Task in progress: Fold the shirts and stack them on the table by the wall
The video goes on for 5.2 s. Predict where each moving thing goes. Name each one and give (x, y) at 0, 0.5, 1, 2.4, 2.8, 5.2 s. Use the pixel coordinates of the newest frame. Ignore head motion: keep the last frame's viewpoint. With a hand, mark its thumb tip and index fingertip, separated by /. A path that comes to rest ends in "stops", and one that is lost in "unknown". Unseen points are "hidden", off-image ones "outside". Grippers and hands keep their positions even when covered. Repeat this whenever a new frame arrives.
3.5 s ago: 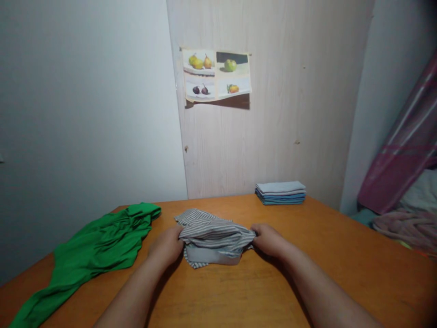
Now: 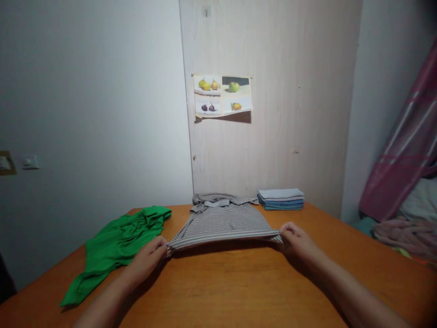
gray striped polo shirt: (224, 221) (231, 253) hidden (216, 251) (215, 251) (225, 257)
green shirt: (123, 241) (123, 241) (123, 241) (123, 241) (123, 241) (129, 231)
left hand: (170, 248)/(167, 254) (172, 288)/(168, 297) unknown
right hand: (278, 230)/(281, 237) (302, 251)/(306, 258) (314, 263)/(304, 270) (221, 235)/(219, 230) (220, 220)/(219, 211) (215, 236)/(215, 234)

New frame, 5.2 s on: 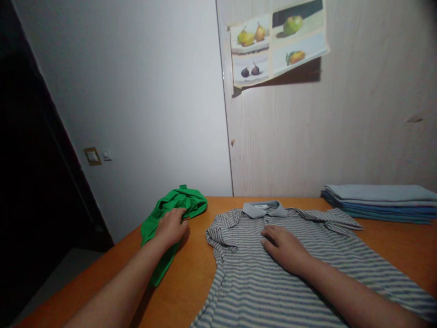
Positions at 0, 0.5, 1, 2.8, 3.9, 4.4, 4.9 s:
gray striped polo shirt: (280, 273) (281, 274) (274, 277) (265, 254) (271, 255) (264, 255) (259, 265)
left hand: (187, 224)/(188, 212) (210, 217)/(211, 218) (184, 208)/(183, 206) (248, 188)/(244, 187) (273, 190)/(271, 193) (249, 185)/(250, 187) (252, 203)/(254, 202)

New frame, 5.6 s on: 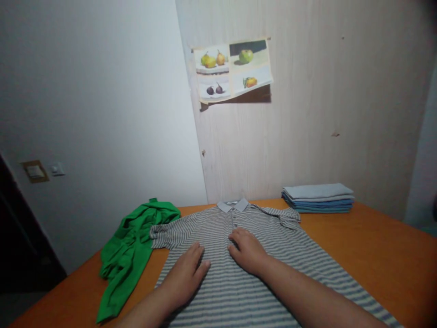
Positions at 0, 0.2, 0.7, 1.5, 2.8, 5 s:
gray striped polo shirt: (232, 269) (232, 269) (232, 269) (232, 269) (239, 279) (239, 273)
left hand: (208, 265)/(206, 250) (200, 278)/(197, 259) (193, 290)/(191, 264) outside/(188, 299) unknown
right hand: (230, 247)/(229, 241) (230, 244)/(230, 240) (280, 231)/(282, 242) outside/(321, 308) outside (339, 226)/(336, 221)

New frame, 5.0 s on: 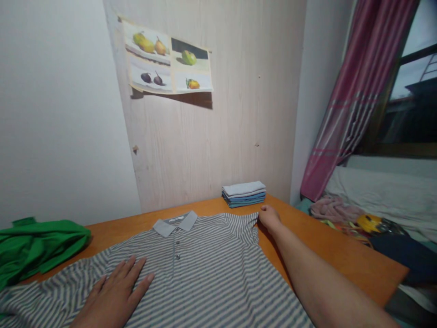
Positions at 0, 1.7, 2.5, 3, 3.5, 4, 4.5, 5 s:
gray striped polo shirt: (181, 287) (184, 288) (185, 287) (190, 290) (189, 296) (188, 302) stops
left hand: (138, 294)/(147, 273) (129, 299)/(146, 277) (135, 295)/(147, 275) (148, 280)/(145, 259) (150, 279)/(146, 259) (152, 277)/(146, 259) stops
right hand: (258, 215)/(256, 211) (257, 205)/(256, 210) (256, 217)/(258, 217) (254, 217)/(256, 219) (243, 212)/(242, 210) (232, 216)/(230, 218) (224, 255)/(227, 238) (266, 254)/(266, 251)

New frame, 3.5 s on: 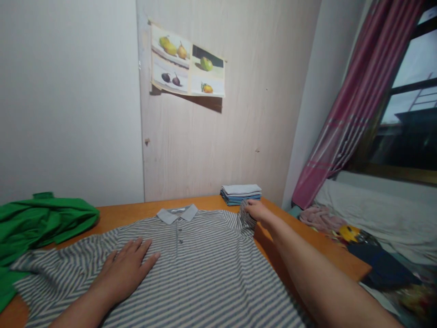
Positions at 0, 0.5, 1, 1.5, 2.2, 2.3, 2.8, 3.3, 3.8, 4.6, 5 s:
gray striped polo shirt: (186, 278) (186, 281) (186, 281) (188, 283) (185, 283) (185, 283) (185, 283) (183, 278) (172, 279) stops
right hand: (240, 209)/(240, 208) (231, 211)/(229, 213) (221, 244)/(223, 231) (257, 247)/(257, 245) (242, 233)/(240, 231) (235, 241)/(232, 233) (228, 256)/(228, 243) (215, 217)/(216, 220) (200, 224)/(207, 216) (178, 238)/(188, 223) (178, 238)/(189, 226)

